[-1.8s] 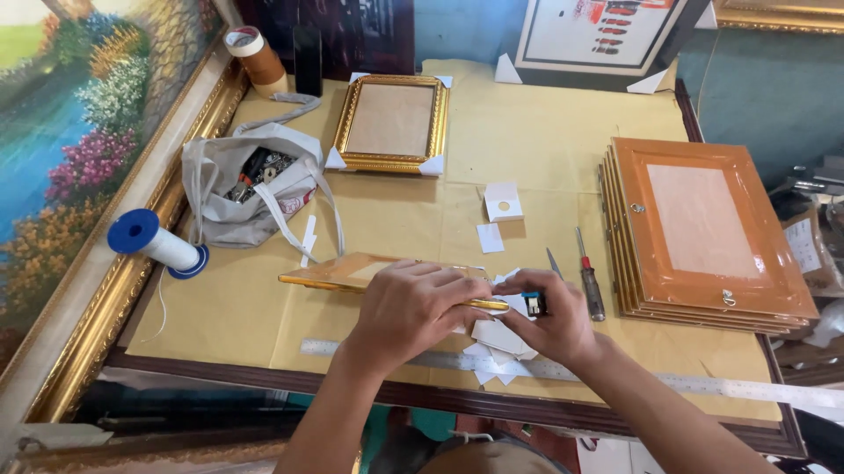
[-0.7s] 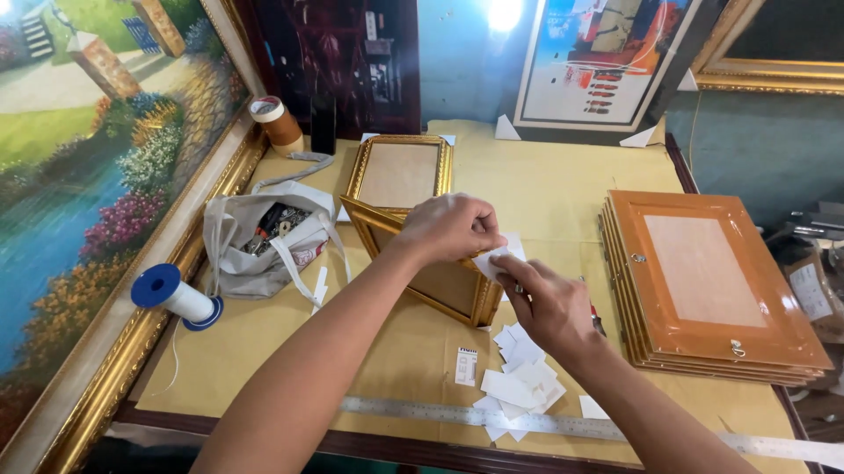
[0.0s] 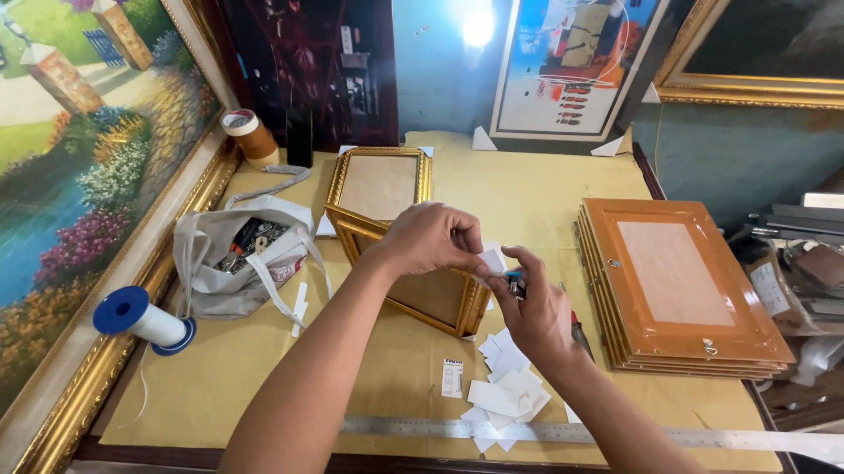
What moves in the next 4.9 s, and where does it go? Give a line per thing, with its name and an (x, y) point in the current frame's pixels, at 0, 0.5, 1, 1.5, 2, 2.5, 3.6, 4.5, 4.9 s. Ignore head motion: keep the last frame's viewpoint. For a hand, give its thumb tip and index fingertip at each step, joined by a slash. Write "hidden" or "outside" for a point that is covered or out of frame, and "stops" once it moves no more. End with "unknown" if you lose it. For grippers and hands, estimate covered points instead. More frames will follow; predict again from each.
gold picture frame: (411, 274) (407, 273) (408, 279) (394, 302) (391, 341) (386, 366) (390, 362) (372, 323) (360, 294)
blue and metal stapler: (516, 280) (517, 277) (508, 284) (514, 296) (544, 343) (503, 359) (493, 362) (509, 338) (484, 290)
white paper corner piece: (492, 262) (493, 258) (491, 260) (494, 287) (494, 356) (493, 393) (496, 378) (471, 325) (446, 279)
left hand: (491, 276)/(480, 256) (495, 269)/(483, 253) (488, 279)/(480, 250) (487, 290)/(487, 276) (483, 358)/(483, 350) (480, 403)/(481, 387) (489, 388)/(481, 373) (461, 332)/(454, 318) (328, 290)/(256, 273)
right hand: (492, 280)/(510, 252) (493, 279)/(515, 253) (487, 279)/(490, 260) (494, 300)/(496, 280) (529, 309)/(504, 310) (508, 375)/(486, 346) (498, 389)/(476, 356) (472, 329)/(466, 316) (454, 280)/(450, 274)

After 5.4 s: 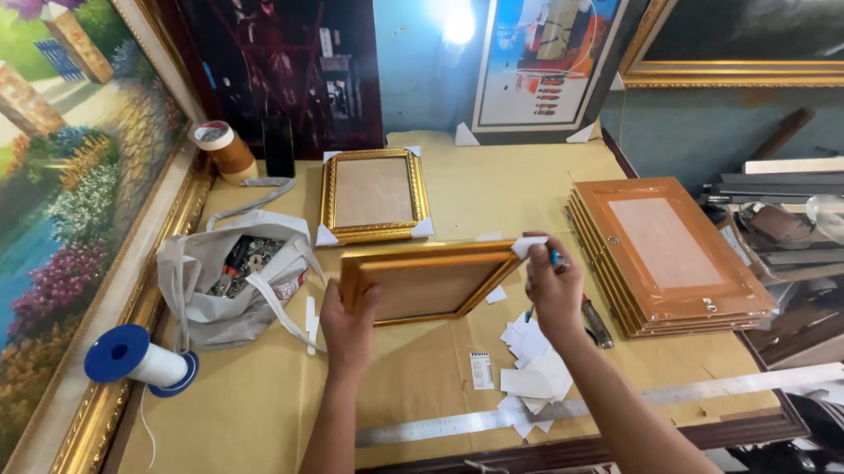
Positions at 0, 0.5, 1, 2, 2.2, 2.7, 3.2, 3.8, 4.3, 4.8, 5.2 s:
gold picture frame: (429, 282) (434, 288) (441, 294) (444, 289) (434, 285) (433, 283) (435, 286) (435, 289) (440, 289) stops
blue and metal stapler: (555, 261) (549, 308) (547, 294) (543, 268) (541, 253) (531, 256) (539, 252) (534, 251) (529, 279) (551, 272) (576, 254)
white paper corner piece: (527, 245) (520, 297) (522, 301) (524, 311) (518, 310) (515, 306) (518, 308) (516, 310) (521, 310) (523, 314) (529, 309)
white paper corner piece: (496, 294) (496, 294) (496, 294) (496, 294) (496, 294) (496, 294) (496, 294) (507, 294) (515, 294) (531, 270) (541, 249)
left hand: (378, 290)/(359, 297) (471, 278)/(453, 260) (481, 282)/(459, 265) (479, 275)/(457, 258) (478, 265)/(456, 248) (477, 261)/(456, 245) (480, 265)/(457, 250) (476, 265)/(455, 247) (479, 271)/(457, 251) (476, 281)/(457, 259) (539, 288)/(526, 247)
right hand: (535, 244)/(524, 238) (537, 315)/(536, 305) (504, 298)/(513, 278) (520, 266)/(520, 261) (526, 239)/(512, 249) (507, 259)/(508, 258) (506, 256)/(511, 249) (522, 239)/(514, 260) (516, 291)/(518, 274) (534, 274)/(537, 278) (554, 254)/(556, 243)

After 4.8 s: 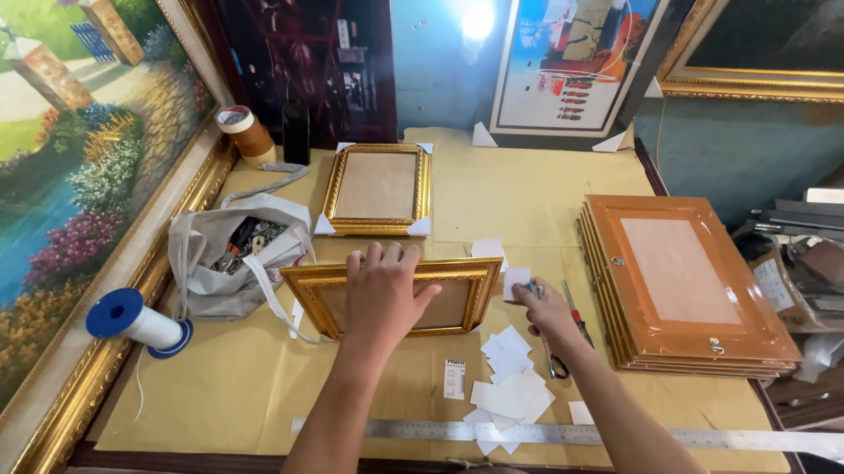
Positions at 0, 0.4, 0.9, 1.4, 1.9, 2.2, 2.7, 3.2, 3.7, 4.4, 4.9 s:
gold picture frame: (393, 299) (394, 298) (394, 296) (389, 295) (388, 294) (386, 297) (385, 307) (385, 324) (391, 358) (392, 368) (390, 367)
blue and metal stapler: (533, 288) (548, 273) (528, 284) (537, 280) (531, 291) (521, 303) (524, 306) (534, 309) (527, 321) (508, 368) (506, 373)
white paper corner piece: (516, 283) (518, 263) (490, 278) (493, 268) (491, 262) (488, 264) (495, 274) (501, 306) (510, 361) (510, 388) (513, 387)
left hand: (432, 290)/(416, 265) (493, 305)/(489, 261) (503, 303)/(486, 266) (489, 275)/(485, 262) (490, 269)/(483, 261) (492, 272)/(476, 266) (494, 283)/(495, 264) (493, 312)/(487, 308) (506, 370)/(497, 357) (511, 397)/(492, 374) (501, 396)/(493, 378)
right hand: (514, 289)/(518, 292) (523, 270)/(530, 259) (491, 289)/(507, 269) (499, 277)/(521, 275) (495, 273)/(505, 270) (497, 286)/(505, 268) (495, 288)/(501, 271) (499, 315)/(511, 300) (519, 337)/(512, 307) (510, 393)/(490, 354) (504, 391)/(494, 367)

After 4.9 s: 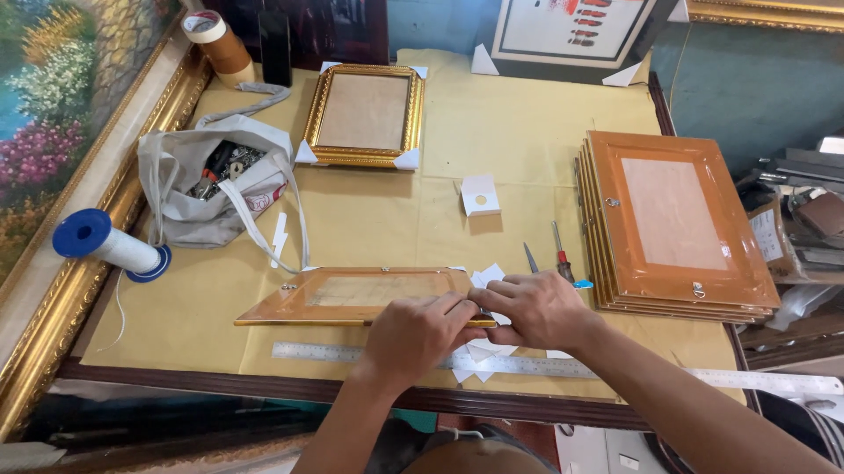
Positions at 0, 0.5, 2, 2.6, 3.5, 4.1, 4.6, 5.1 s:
gold picture frame: (365, 298) (363, 294) (369, 233) (368, 238) (355, 298) (361, 301) (358, 295) (347, 275)
blue and metal stapler: (485, 308) (491, 299) (493, 228) (504, 221) (482, 294) (470, 311) (471, 305) (494, 274)
white paper corner piece: (491, 321) (487, 317) (467, 216) (482, 218) (469, 321) (476, 327) (477, 318) (466, 285)
left hand: (477, 330)/(471, 313) (480, 327)/(471, 308) (469, 215)/(467, 196) (474, 220)/(478, 211) (469, 330)/(464, 315) (472, 337)/(461, 324) (471, 325)/(456, 318) (440, 287)/(449, 284)
right hand: (481, 326)/(474, 302) (477, 321)/(469, 288) (475, 226)/(476, 201) (481, 231)/(486, 214) (482, 322)/(474, 293) (470, 332)/(453, 305) (475, 324)/(456, 300) (466, 283)/(468, 257)

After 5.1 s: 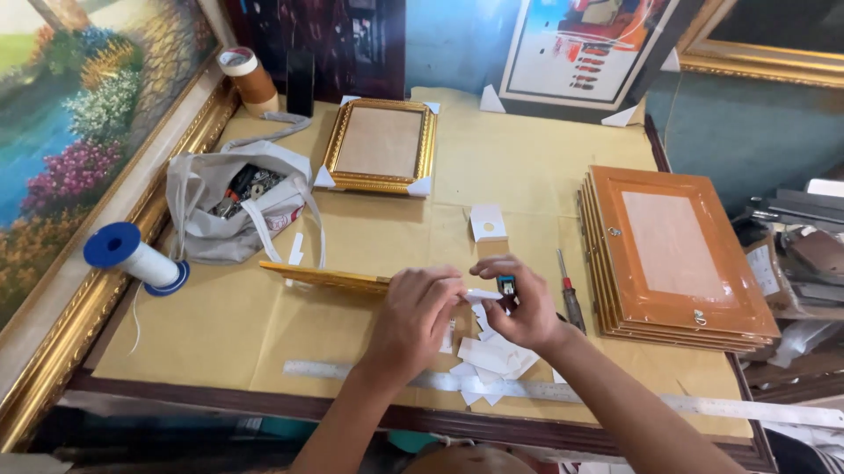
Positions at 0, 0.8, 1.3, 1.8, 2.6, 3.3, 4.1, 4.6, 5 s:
gold picture frame: (373, 283) (364, 247) (362, 248) (385, 225) (431, 225) (437, 222) (429, 219) stops
blue and metal stapler: (506, 288) (495, 242) (496, 244) (524, 263) (538, 276) (559, 224) (553, 236) (538, 241) (542, 236)
white paper corner piece: (483, 295) (471, 239) (474, 239) (508, 254) (492, 269) (502, 271) (500, 267) stops
white paper corner piece: hidden hidden hidden (479, 297) (512, 286) (524, 207) (524, 193) (520, 196) (522, 202)
left hand: (459, 296)/(468, 294) (304, 233)/(289, 213) (296, 235)/(283, 213) (358, 196)/(349, 162) (482, 214)/(494, 186) (514, 223)/(511, 184) (522, 203)/(509, 191) (529, 208)/(503, 194) (529, 211)/(513, 198)
right hand: (481, 296)/(482, 272) (480, 239)/(476, 233) (479, 239)/(482, 229) (498, 266)/(514, 246) (519, 285)/(523, 288) (538, 217)/(539, 217) (525, 217)/(539, 207) (521, 223)/(534, 202) (518, 221)/(522, 207)

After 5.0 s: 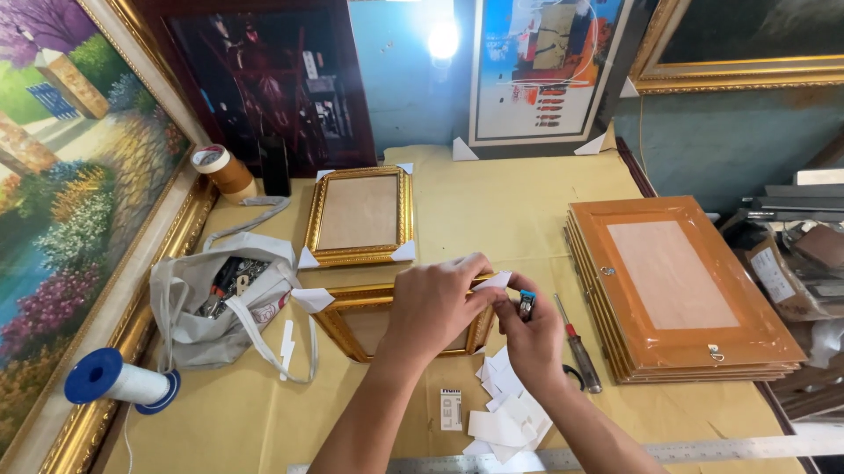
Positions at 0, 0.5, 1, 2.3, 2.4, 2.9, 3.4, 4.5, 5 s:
gold picture frame: (398, 317) (401, 324) (406, 367) (404, 381) (404, 380) (403, 380) (402, 382) (397, 376) (395, 368)
blue and metal stapler: (526, 304) (532, 310) (527, 325) (524, 354) (525, 339) (517, 364) (512, 376) (540, 334) (565, 379)
white paper corner piece: (494, 282) (504, 295) (518, 361) (519, 398) (520, 396) (521, 395) (518, 399) (515, 390) (511, 366)
left hand: (504, 291)/(486, 276) (505, 303)/(497, 287) (515, 364)/(502, 346) (525, 397)/(499, 383) (524, 395)/(500, 381) (525, 397)/(497, 379) (520, 398)/(490, 388) (519, 393)/(491, 383) (501, 372)/(495, 357)
right hand: (498, 292)/(500, 276) (519, 304)/(508, 285) (527, 331)/(525, 345) (540, 375)/(509, 360) (527, 330)/(543, 360) (528, 395)/(505, 358) (517, 402)/(502, 368) (545, 345)/(556, 359) (518, 366)/(523, 357)

